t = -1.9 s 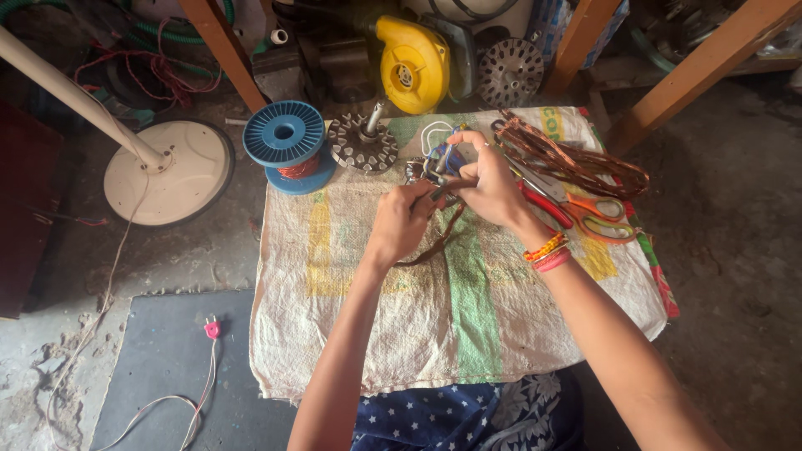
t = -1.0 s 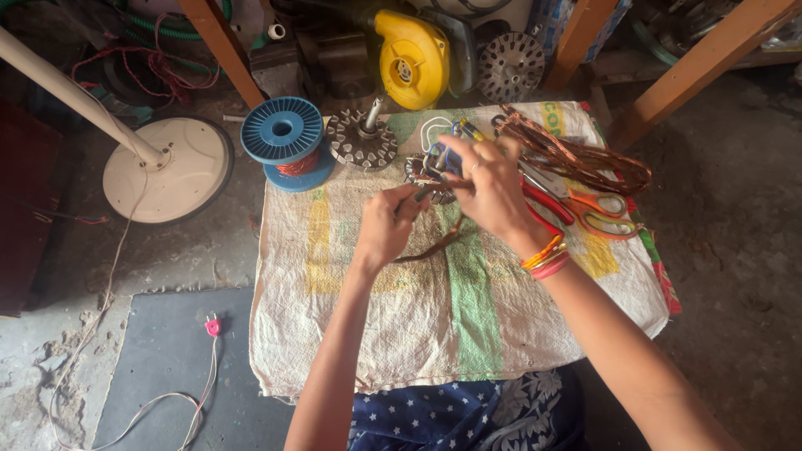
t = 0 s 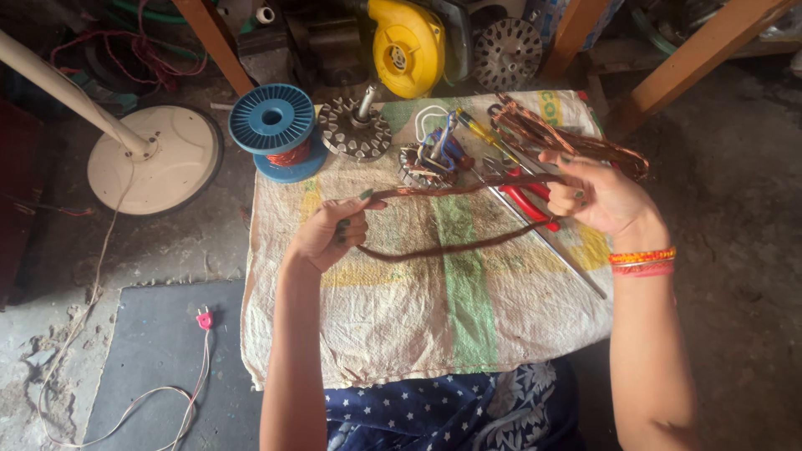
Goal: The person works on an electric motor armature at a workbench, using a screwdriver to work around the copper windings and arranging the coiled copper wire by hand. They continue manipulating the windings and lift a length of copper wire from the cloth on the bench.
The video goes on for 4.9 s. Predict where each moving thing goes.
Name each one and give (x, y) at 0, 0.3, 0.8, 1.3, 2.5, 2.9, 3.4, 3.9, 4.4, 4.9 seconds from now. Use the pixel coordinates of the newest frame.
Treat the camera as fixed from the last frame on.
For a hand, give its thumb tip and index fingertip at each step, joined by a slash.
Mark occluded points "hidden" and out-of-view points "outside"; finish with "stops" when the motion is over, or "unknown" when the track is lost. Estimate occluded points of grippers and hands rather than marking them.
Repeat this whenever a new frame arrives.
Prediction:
loop of coiled copper wire: (454, 217) (454, 212) (448, 189) (434, 182) (461, 186) (456, 190) (464, 208) (450, 223) (465, 222) (473, 239)
left hand: (362, 199)/(376, 201) (386, 216)/(378, 212) (341, 193)/(356, 198) (361, 186)/(371, 185) (371, 201)/(346, 174) (435, 238)/(374, 139) (442, 200)/(435, 220) (429, 189)/(436, 205) (439, 200)/(444, 220) (422, 193)/(433, 178)
right hand: (561, 169)/(542, 164) (558, 175)/(548, 162) (548, 164)/(560, 160) (433, 244)/(438, 190) (490, 201)/(485, 181) (478, 201)/(472, 183) (467, 191)/(468, 156) (441, 207)/(419, 162) (466, 180)/(447, 152) (470, 220)/(436, 177)

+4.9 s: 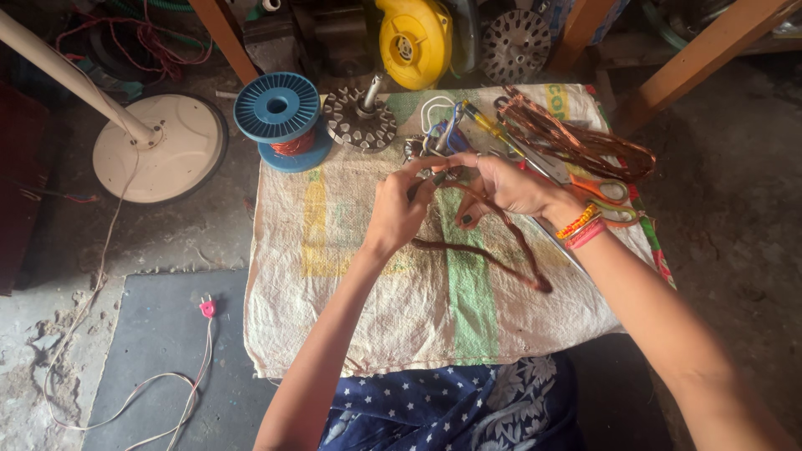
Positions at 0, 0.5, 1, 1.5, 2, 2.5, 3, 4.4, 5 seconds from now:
loop of coiled copper wire: (476, 233) (466, 199) (486, 200) (475, 206) (486, 128) (487, 258) (490, 240) (488, 247) (497, 235)
left hand: (426, 185)/(437, 171) (412, 171)/(424, 170) (415, 174)/(429, 178) (425, 186)/(440, 184) (407, 180)/(419, 175) (423, 206)/(428, 208) (428, 182)/(439, 188) (430, 198)/(436, 204) (427, 182)/(435, 190)
right hand: (474, 214)/(440, 170) (508, 183)/(503, 168) (444, 188)/(441, 157) (488, 154)/(482, 142) (457, 196)/(470, 187) (445, 169)/(446, 165) (451, 210)/(441, 192) (462, 206)/(445, 172) (483, 193)/(494, 164)

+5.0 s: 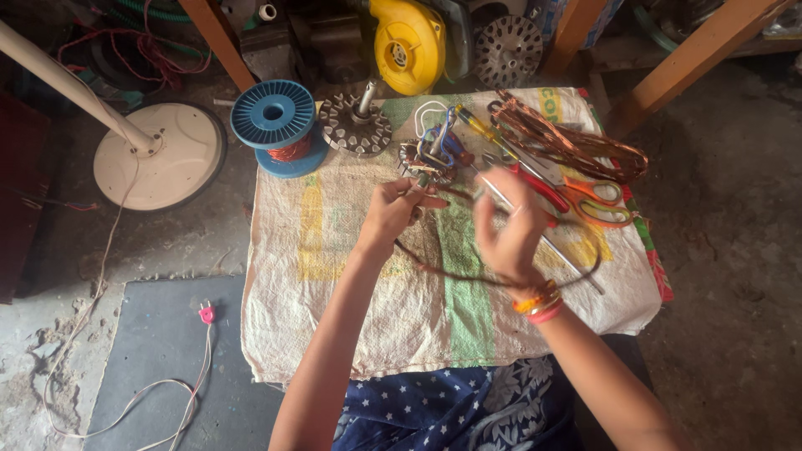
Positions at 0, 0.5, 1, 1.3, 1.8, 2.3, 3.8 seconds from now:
loop of coiled copper wire: (494, 238) (498, 240) (491, 264) (483, 259) (448, 214) (447, 219) (569, 133)
left hand: (424, 186)/(432, 194) (427, 196)/(435, 198) (434, 210)/(440, 214) (420, 195)/(429, 197) (386, 181)/(392, 187) (335, 195)/(347, 199) (383, 233)/(376, 202)
right hand: (479, 196)/(489, 167) (443, 214)/(431, 206) (453, 211)/(449, 189) (479, 189)/(485, 163) (536, 223)/(536, 208) (565, 199)/(558, 176) (632, 114)/(647, 116)

